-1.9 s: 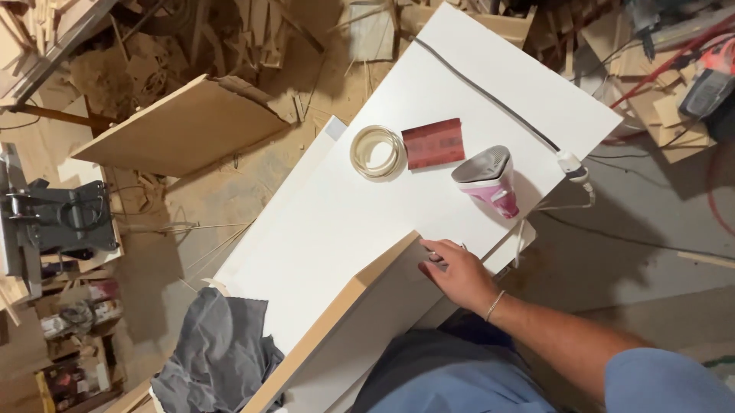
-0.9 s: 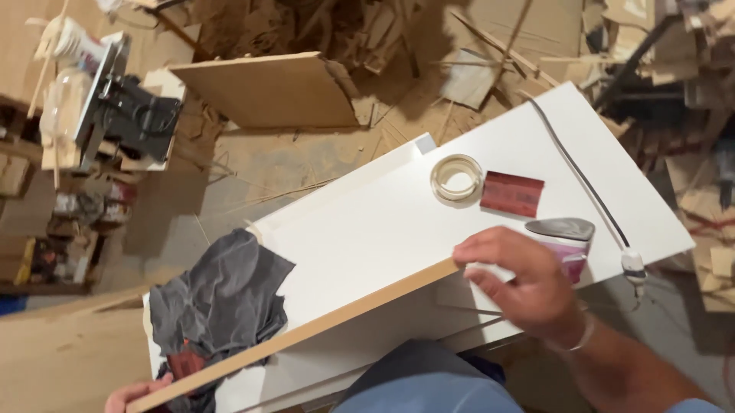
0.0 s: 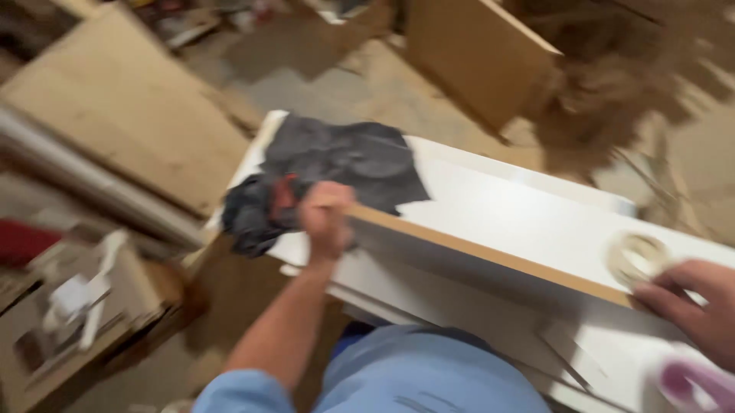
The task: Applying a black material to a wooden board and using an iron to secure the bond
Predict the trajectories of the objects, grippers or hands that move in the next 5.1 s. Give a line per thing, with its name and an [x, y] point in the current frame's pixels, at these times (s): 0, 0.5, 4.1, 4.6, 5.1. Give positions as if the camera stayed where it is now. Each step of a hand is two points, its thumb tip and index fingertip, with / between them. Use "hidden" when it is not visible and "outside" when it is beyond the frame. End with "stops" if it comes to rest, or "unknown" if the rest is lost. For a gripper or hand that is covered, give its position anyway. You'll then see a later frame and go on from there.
white laminated wooden board: [488, 279] [453, 259] [478, 284] [485, 257] [469, 273]
left hand: [341, 195]/[346, 208] [321, 208]/[309, 196] [366, 231]/[368, 198] [385, 224]/[370, 196] [300, 203]/[294, 205]
right hand: [636, 288]/[646, 300] [518, 268]/[542, 241] outside [557, 301]/[586, 247] [549, 305]/[556, 265]

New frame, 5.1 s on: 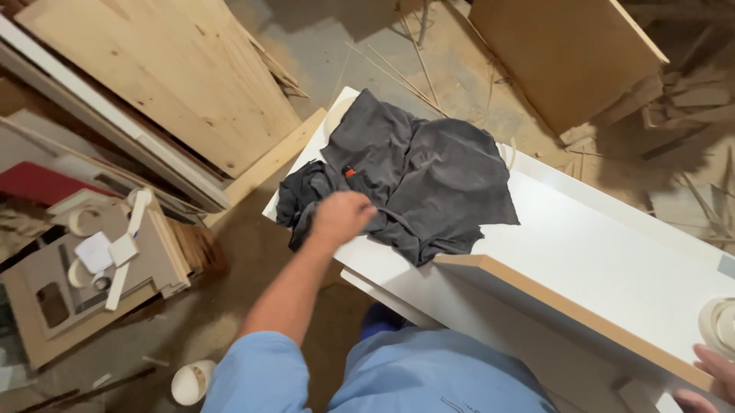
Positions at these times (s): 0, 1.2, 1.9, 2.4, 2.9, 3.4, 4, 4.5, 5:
white laminated wooden board: [568, 327] [567, 315] [568, 332] [548, 315] [547, 327] [585, 342] [651, 370] [592, 362] [609, 371]
large dark gray cloth: [425, 178] [391, 151] [394, 173] stops
red and black utility knife: [355, 179] [355, 179] [355, 179] [356, 193] [342, 196] [303, 180] [304, 197] stops
left hand: [374, 210]/[366, 210] [407, 171]/[405, 174] [417, 300]/[413, 289] [353, 189]/[354, 185] [334, 199]/[336, 194] [324, 204]/[300, 187] [473, 303]/[480, 255] [389, 276]/[411, 260] [502, 264]/[478, 254]
right hand: [681, 396]/[700, 352] [608, 345]/[640, 314] [618, 362]/[647, 339] [597, 347]/[624, 330] [593, 358]/[624, 339] unknown

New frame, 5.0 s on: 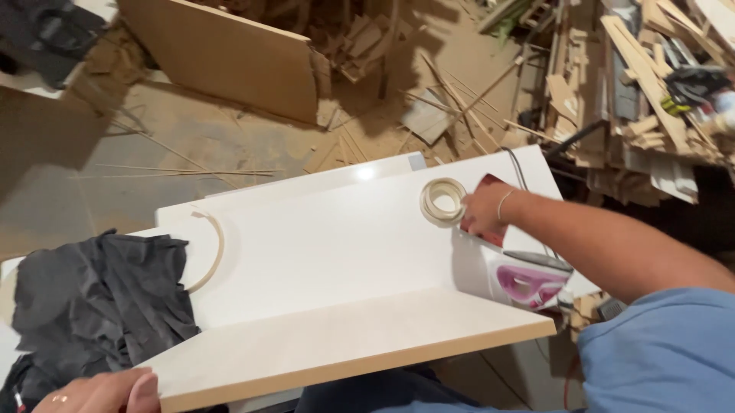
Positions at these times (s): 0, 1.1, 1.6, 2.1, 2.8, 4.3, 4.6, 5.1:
white laminated wooden board: [356, 342] [346, 317] [331, 317] [320, 340] [306, 326] stops
cream edge banding strip: [444, 201] [474, 173] [383, 231] [312, 244] [293, 257] [352, 251] [334, 252] [309, 271]
left hand: [159, 373]/[151, 373] [160, 333]/[155, 354] [166, 331]/[166, 322] [203, 350]/[198, 301] [208, 324]/[202, 321] [160, 292]/[147, 329] [139, 296]/[132, 321] [48, 369]/[63, 367]
right hand: [492, 224]/[483, 227] [496, 159]/[483, 155] [390, 283]/[359, 284] [263, 340]/[244, 347] [271, 323]/[269, 299] [479, 315]/[476, 292] [431, 337]/[432, 303] [388, 320]/[378, 307]

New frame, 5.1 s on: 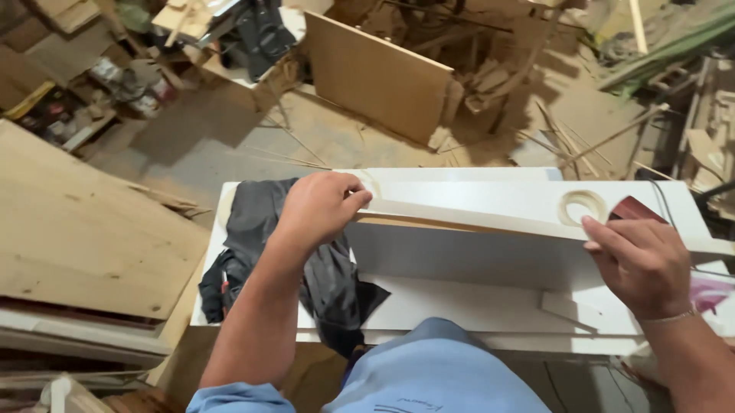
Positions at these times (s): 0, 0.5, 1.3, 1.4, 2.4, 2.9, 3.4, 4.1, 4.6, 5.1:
white laminated wooden board: [482, 250] [482, 250] [484, 248] [486, 249] [495, 248] [532, 245] [525, 245] [517, 245] [511, 243] [508, 248]
cream edge banding strip: [477, 219] [474, 217] [505, 222] [506, 220] [521, 222] [546, 215] [541, 220] [534, 215] stops
left hand: [364, 196]/[358, 205] [363, 218]/[359, 215] [355, 217]/[353, 214] [356, 218]/[353, 212] [359, 236]/[362, 232] [382, 213]/[386, 215] [374, 214]/[383, 215] [379, 210]/[381, 212] stops
right hand: [591, 236]/[586, 222] [586, 239]/[588, 222] [702, 237]/[702, 239] [710, 233]/[713, 237] [708, 219]/[710, 221] unknown

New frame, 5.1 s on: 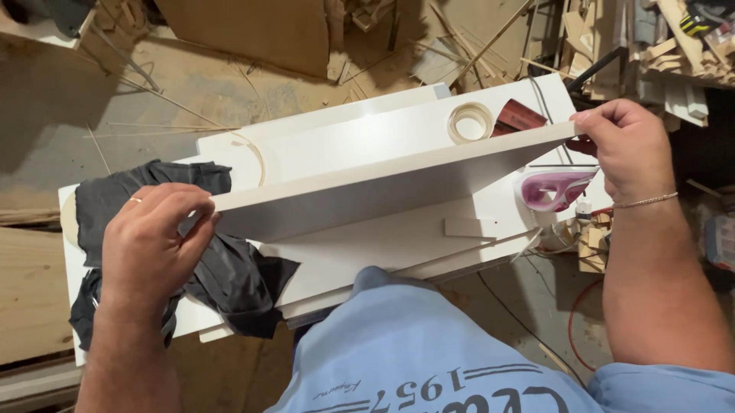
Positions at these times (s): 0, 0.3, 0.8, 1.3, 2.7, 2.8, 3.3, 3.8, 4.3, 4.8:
white laminated wooden board: [390, 195] [383, 196] [397, 194] [389, 193] [381, 191] [381, 194] [373, 192] [373, 187] [378, 188] [355, 202]
cream edge banding strip: [393, 165] [389, 167] [408, 163] [393, 162] [387, 164] [386, 163] [376, 162] [375, 161] [381, 156] [344, 173]
left hand: [209, 210]/[207, 213] [205, 217]/[200, 212] [189, 221]/[184, 223] [184, 220]/[184, 215] [191, 213]/[188, 214] [193, 211]/[189, 213] [244, 214]/[244, 197] [313, 195]/[306, 172] [315, 190]/[306, 168] [245, 207]/[246, 188]
right hand: [577, 118]/[583, 122] [575, 117]/[587, 119] [572, 113]/[581, 119] [572, 115]/[577, 122] [497, 145]/[497, 132] [449, 168]/[453, 144] [375, 194]/[377, 159] [451, 166]/[459, 136] [502, 142]/[517, 116] [414, 181]/[428, 149]

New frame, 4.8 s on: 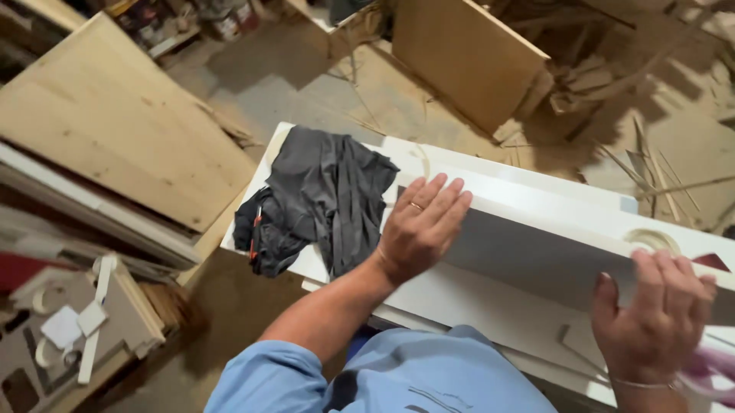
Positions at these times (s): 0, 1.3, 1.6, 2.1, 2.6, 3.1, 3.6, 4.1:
white laminated wooden board: [546, 258] [533, 251] [539, 255] [550, 252] [554, 261] [563, 264] [567, 265] [569, 267]
large dark gray cloth: [331, 189] [326, 181] [326, 167] [398, 125] [530, 49] [595, 198] [583, 182] [586, 191]
cream edge banding strip: [551, 229] [533, 214] [541, 219] [557, 220] [583, 235] stops
left hand: [459, 210]/[471, 196] [316, 229]/[315, 229] [307, 129]/[298, 138] unknown
right hand: [607, 273]/[641, 253] [604, 260]/[633, 246] [603, 259]/[630, 247] [599, 258]/[627, 240] [596, 267]/[627, 246] [592, 269]/[631, 243] [599, 264]/[649, 232] [590, 187]/[586, 183]

